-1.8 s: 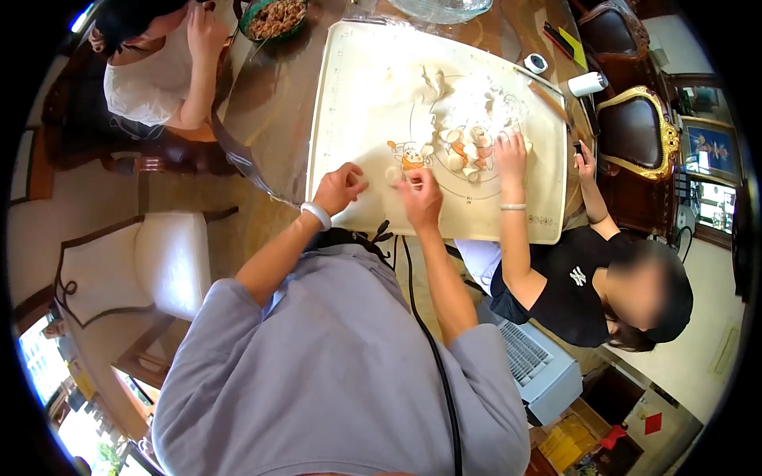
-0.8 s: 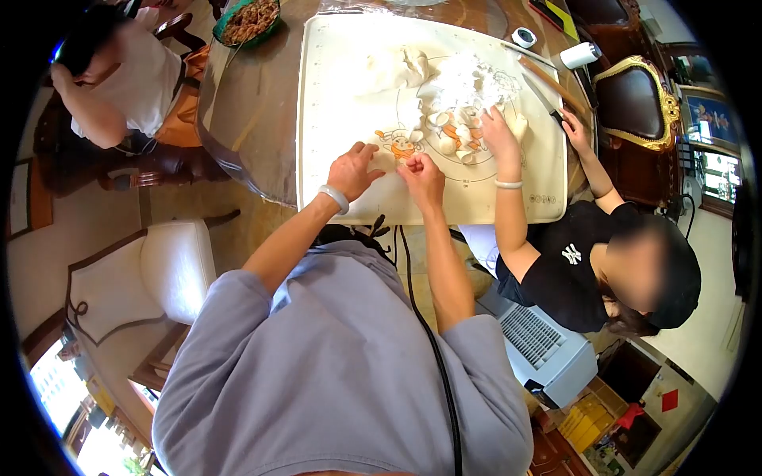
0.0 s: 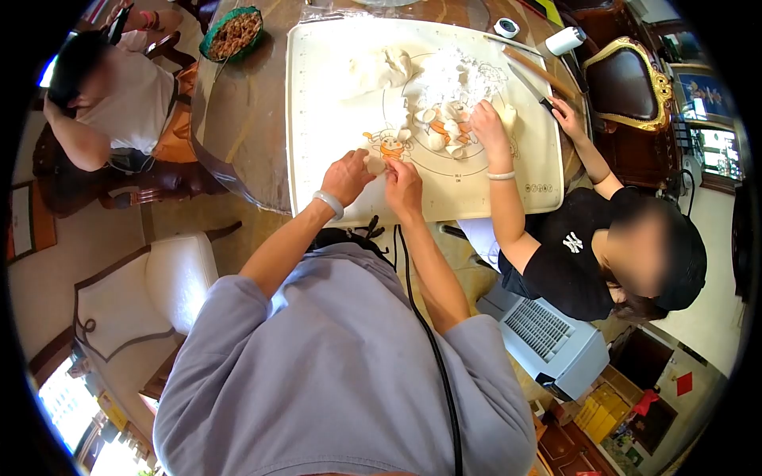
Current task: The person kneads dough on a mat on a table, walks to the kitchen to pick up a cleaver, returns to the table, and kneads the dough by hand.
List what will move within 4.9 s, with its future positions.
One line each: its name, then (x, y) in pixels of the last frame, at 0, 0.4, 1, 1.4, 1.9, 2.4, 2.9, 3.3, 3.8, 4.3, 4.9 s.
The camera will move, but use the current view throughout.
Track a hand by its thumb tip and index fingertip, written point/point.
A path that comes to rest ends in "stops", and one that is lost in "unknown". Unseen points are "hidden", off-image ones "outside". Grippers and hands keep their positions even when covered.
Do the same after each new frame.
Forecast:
small dough piece: (375, 164) (372, 163) (373, 167) (370, 170) (370, 169) (381, 168) (392, 167) (402, 166) (423, 167) (547, 158) hidden
left hand: (373, 174)/(365, 159) (369, 175)/(362, 160) (371, 176)/(369, 159) (364, 183)/(360, 165) (351, 188)/(346, 173) stops
right hand: (389, 173)/(386, 159) (392, 174)/(390, 161) (387, 170)/(382, 158) (390, 170)/(389, 165) (371, 161)/(391, 166) (365, 164)/(388, 159) (371, 173)/(375, 159) (396, 163)/(401, 156) (430, 162)/(426, 157) (544, 157)/(547, 161) (415, 150)/(415, 149)

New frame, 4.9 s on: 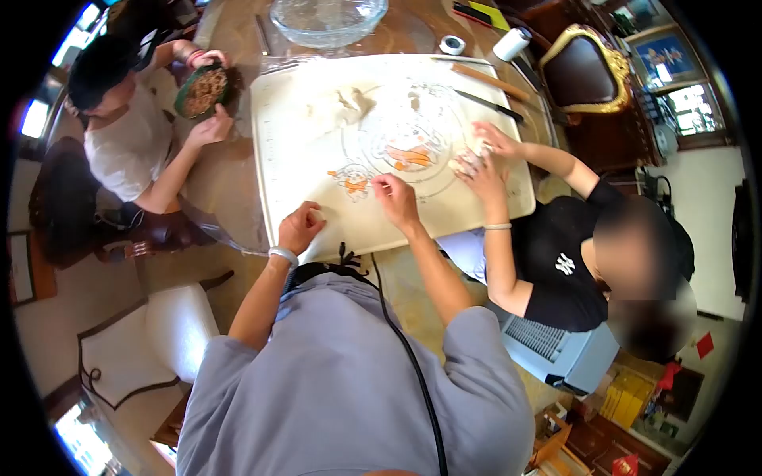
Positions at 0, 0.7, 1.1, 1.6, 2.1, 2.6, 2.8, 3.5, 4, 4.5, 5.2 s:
large lump of dough: (338, 108) (341, 100) (324, 126) (332, 175) (339, 170) (334, 208) (336, 212) (335, 198) (334, 177) (337, 205) (335, 208)
left hand: (322, 223)/(317, 210) (322, 223)/(316, 211) (297, 175)/(289, 166) (321, 170)/(315, 158) (334, 157)/(331, 149) (329, 211)/(323, 190) (333, 202)/(330, 199) (331, 205)/(320, 185) (324, 173)/(316, 178) (329, 208)/(327, 196) (330, 208)/(328, 198)
right hand: (374, 182)/(376, 180) (329, 88)/(343, 76) (329, 137)/(334, 121) (345, 200)/(347, 166) (344, 146)/(346, 148) (341, 203)/(345, 184) (337, 201)/(338, 196) (335, 196)/(337, 182) (332, 160)/(337, 165) (334, 197)/(334, 193) (338, 207)/(341, 203)

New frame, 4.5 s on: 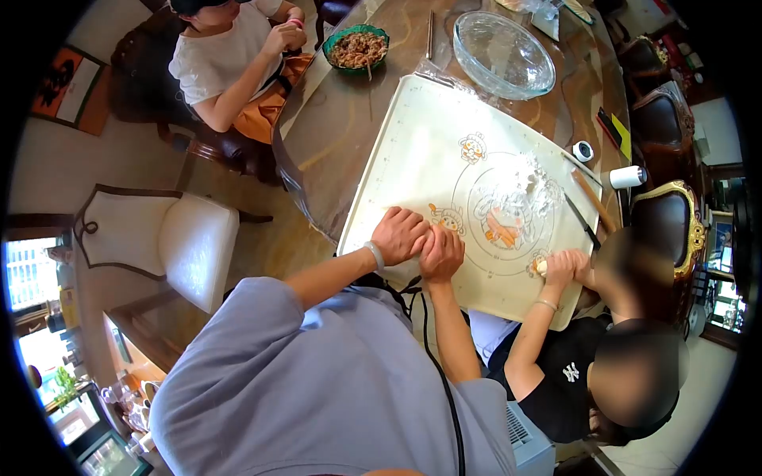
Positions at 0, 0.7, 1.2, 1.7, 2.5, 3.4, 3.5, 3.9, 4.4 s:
large lump of dough: (424, 236) (420, 237) (424, 222) (424, 233) (435, 232) (428, 217) stops
black-handled knife: (582, 221) (582, 221) (582, 221) (582, 221) (496, 257) (459, 221) (452, 232) (447, 300) (365, 459)
left hand: (423, 239)/(426, 227) (427, 241)/(428, 230) (433, 209)/(423, 216) (429, 243)/(435, 219) (430, 235)/(435, 211) (446, 207)/(452, 212) (456, 214)/(460, 221) (472, 250)/(478, 259) (434, 399)/(429, 396)
right hand: (433, 233)/(434, 228) (430, 243)/(435, 241) (441, 209)/(443, 216) (440, 233)/(447, 220) (502, 264)/(506, 261) (455, 229)/(454, 220) (447, 244)/(448, 236) (436, 331)/(444, 323) (364, 465)/(369, 461)

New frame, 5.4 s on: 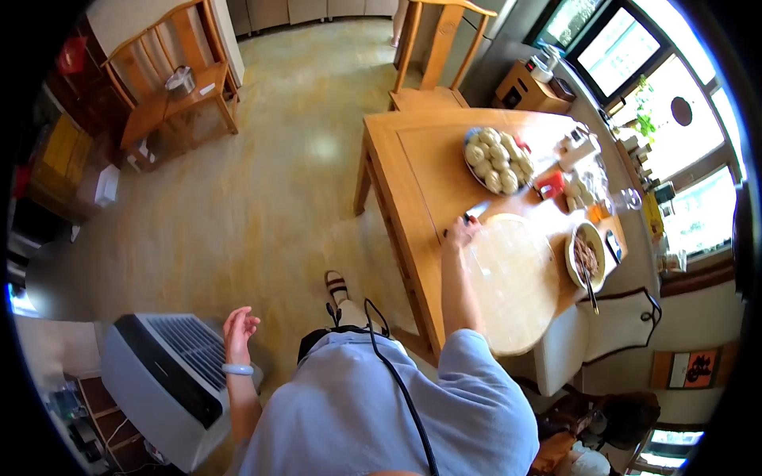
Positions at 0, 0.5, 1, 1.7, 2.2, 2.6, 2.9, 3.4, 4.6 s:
left hand: (241, 311)/(248, 309) (233, 193)/(235, 195) (254, 57)/(254, 59) (234, 45)/(235, 46) (265, 10)/(267, 10) (259, 32)/(260, 33) (260, 29)/(262, 29) (259, 19)/(259, 21) (265, 2)/(267, 3)
right hand: (459, 216)/(469, 215) (465, 203)/(486, 207) (401, 90)/(413, 82) outside (332, 0)/(332, 1) outside outside outside outside

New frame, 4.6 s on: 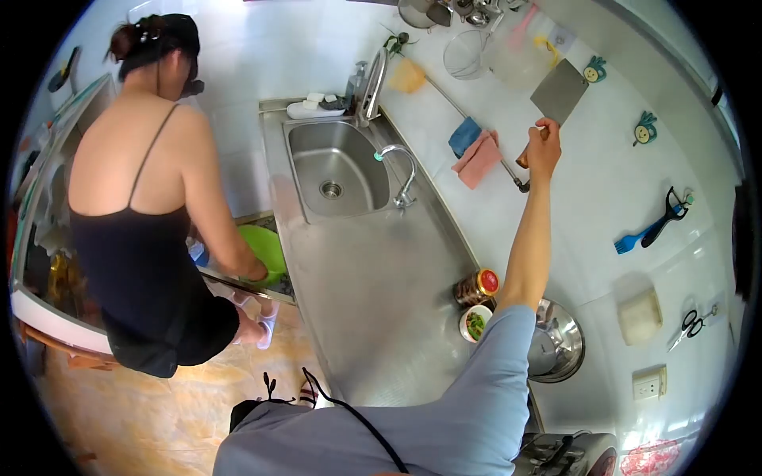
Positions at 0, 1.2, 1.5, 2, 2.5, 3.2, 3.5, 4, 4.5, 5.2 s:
left hand: (225, 410)/(227, 413) (211, 475)/(211, 475) outside outside outside unknown
right hand: (532, 128)/(538, 122) (192, 454)/(191, 458) unknown

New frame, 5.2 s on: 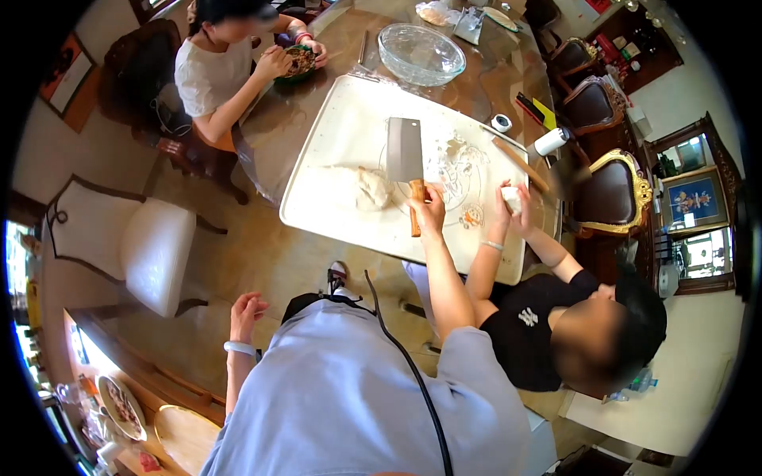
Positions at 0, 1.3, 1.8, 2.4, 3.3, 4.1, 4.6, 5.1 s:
large lump of dough: (350, 188) (350, 188) (350, 188) (355, 185) (364, 179) (347, 178) stops
wooden-handled cleaver: (407, 163) (478, 168) (508, 172) (483, 102) stops
left hand: (251, 295)/(257, 293) (250, 213)/(256, 215) (265, 221)/(269, 222) (336, 168)/(337, 154) (359, 170)/(352, 168) (340, 192)/(341, 164) (350, 184)/(339, 166) (343, 186)/(341, 160)
right hand: (408, 200)/(415, 191) (465, 194)/(466, 199) (491, 193)/(501, 199) (384, 176)/(390, 169) (386, 158)/(385, 164) (359, 161)/(362, 164) (375, 144)/(375, 158) (354, 156)/(359, 158)

